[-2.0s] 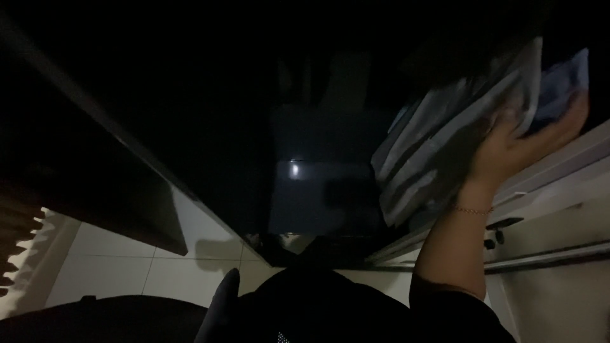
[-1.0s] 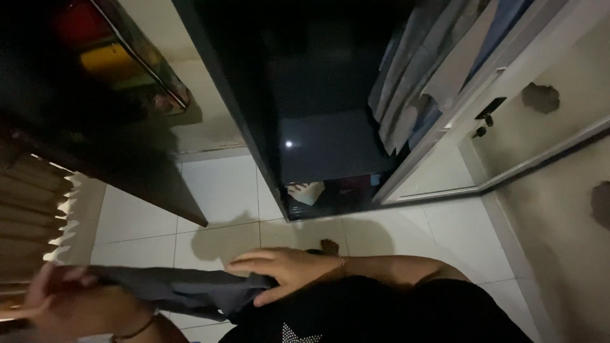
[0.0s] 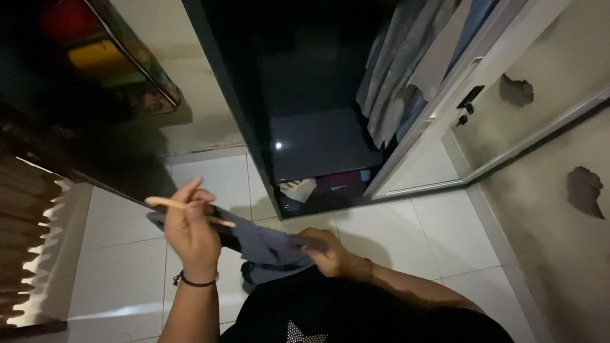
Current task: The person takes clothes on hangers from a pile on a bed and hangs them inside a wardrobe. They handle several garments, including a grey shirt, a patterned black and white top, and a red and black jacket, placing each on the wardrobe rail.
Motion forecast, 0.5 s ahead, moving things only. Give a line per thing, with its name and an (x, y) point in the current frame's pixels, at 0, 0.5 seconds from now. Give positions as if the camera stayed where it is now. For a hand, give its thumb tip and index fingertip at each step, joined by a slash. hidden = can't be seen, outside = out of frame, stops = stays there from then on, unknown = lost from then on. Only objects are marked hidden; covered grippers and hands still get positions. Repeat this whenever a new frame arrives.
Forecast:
dark grey shirt on orange hanger: (262, 248) (308, 209)
left hand: (194, 201)/(203, 182) (241, 206)/(230, 180)
right hand: (306, 250)/(302, 243) (381, 207)/(377, 204)

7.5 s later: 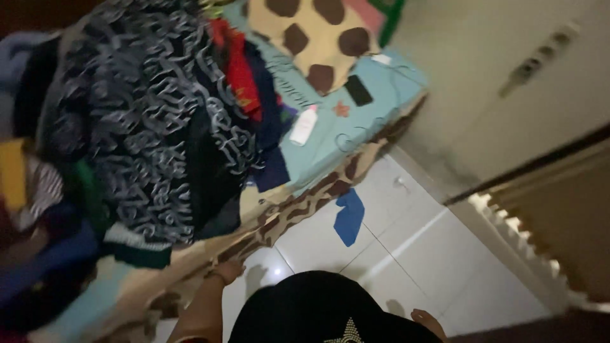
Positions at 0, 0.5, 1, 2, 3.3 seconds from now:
grey-green shirt on hanger: (59, 71) (59, 71) (59, 71) (59, 71) (70, 57)
black and white patterned top on hanger: (148, 119) (148, 119) (148, 119) (148, 119) (153, 105)
left hand: (249, 265)/(244, 271) (232, 293)/(230, 291) (207, 143)/(212, 148) outside outside

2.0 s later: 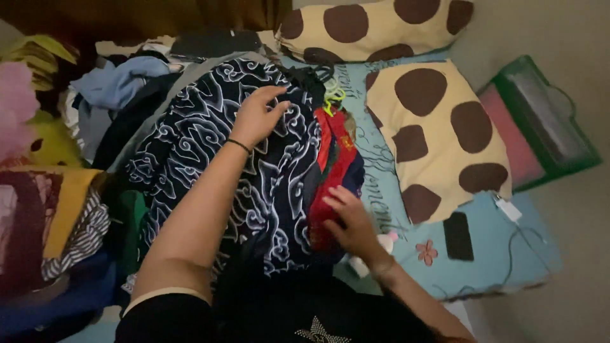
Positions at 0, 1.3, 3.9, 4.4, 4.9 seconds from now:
grey-green shirt on hanger: (167, 100) (173, 91) hidden hidden outside
black and white patterned top on hanger: (234, 162) (224, 154) hidden hidden outside
left hand: (288, 102)/(286, 90) (315, 72)/(304, 74) unknown
right hand: (326, 221)/(325, 199) (312, 223)/(306, 209) outside outside outside

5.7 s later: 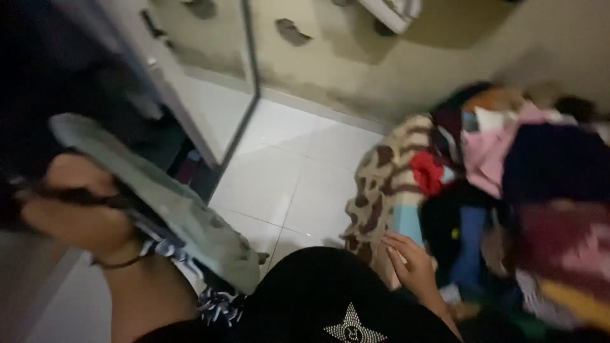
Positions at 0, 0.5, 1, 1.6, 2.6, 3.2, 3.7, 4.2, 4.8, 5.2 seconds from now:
grey-green shirt on hanger: (176, 210) (240, 235) (247, 230) (150, 190) (63, 77) (86, 68) (71, 91) (59, 102) (36, 95) (33, 43)
black and white patterned top on hanger: (200, 281) (246, 271) (219, 263) (120, 215) (61, 116) (68, 102) (44, 134) (22, 147) (22, 175) (26, 171)
left hand: (54, 191)/(97, 190) (63, 218)/(129, 206) (96, 225)/(145, 216) (13, 160)/(52, 182) outside outside outside outside outside outside
right hand: (389, 249)/(382, 241) (344, 201)/(335, 200) (290, 220)/(266, 213) (196, 195)/(160, 183) (101, 90)/(58, 70) (125, 75)/(138, 82) (106, 97)/(127, 100) (99, 85)/(103, 97) (92, 30)/(94, 43) outside

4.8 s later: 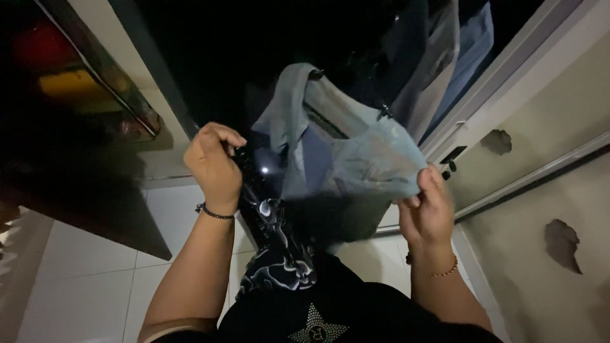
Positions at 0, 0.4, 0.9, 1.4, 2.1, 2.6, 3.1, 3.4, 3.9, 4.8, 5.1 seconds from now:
grey-green shirt on hanger: (338, 167) (378, 133) (391, 96) (395, 92) (391, 91) (392, 92) (397, 94) (399, 94) (400, 95) (377, 106) (377, 106)
black and white patterned top on hanger: (272, 238) (276, 241) (283, 235) (288, 228) (288, 225) (287, 226) (289, 226) (289, 226) (287, 227) (284, 237) (288, 238)
left hand: (203, 126)/(240, 147) (205, 136)/(243, 156) (210, 139)/(247, 155) (212, 140)/(247, 153) (212, 138)/(247, 151) (210, 140)/(246, 153) (211, 138)/(247, 152) (213, 144)/(245, 151) (213, 142)/(245, 150) (231, 123)/(259, 142) (250, 123)/(273, 144)
right hand: (426, 170)/(415, 177) (461, 125)/(450, 134) (464, 53)/(452, 71) (451, 38)/(450, 44) (442, 24)/(438, 33) (445, 32)/(435, 47) (457, 39)/(448, 52) (465, 44)/(458, 51) (461, 44)/(454, 61) (337, 260)/(341, 220) (320, 264)/(332, 233)

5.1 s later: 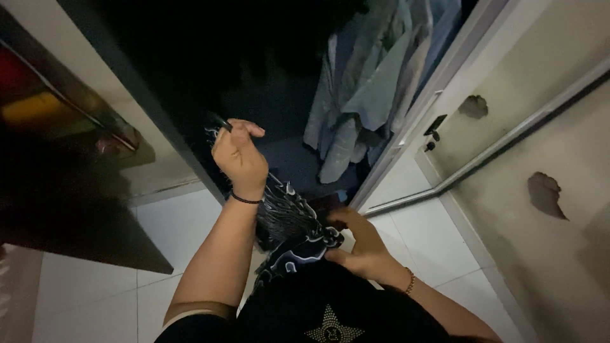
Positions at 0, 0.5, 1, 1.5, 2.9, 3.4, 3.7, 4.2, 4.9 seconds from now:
black and white patterned top on hanger: (291, 229) (288, 209) (294, 196) (304, 189) (351, 96) (345, 103) (344, 96) (341, 108) (342, 96)
left hand: (235, 122)/(261, 140) (265, 105)/(285, 122) (267, 84)/(292, 104) (251, 90)/(285, 86) (222, 272)/(237, 274) (224, 275)/(239, 277) (226, 272)/(240, 274) (232, 269)/(245, 271) (251, 244)/(262, 248)
right hand: (324, 249)/(331, 218) (335, 213)/(332, 210) (351, 205)/(355, 207) (379, 189)/(379, 205) (406, 20)/(400, 30) (402, 14)/(396, 22) (403, 9)/(400, 23) (394, 17)/(392, 32) (380, 60)/(393, 37)

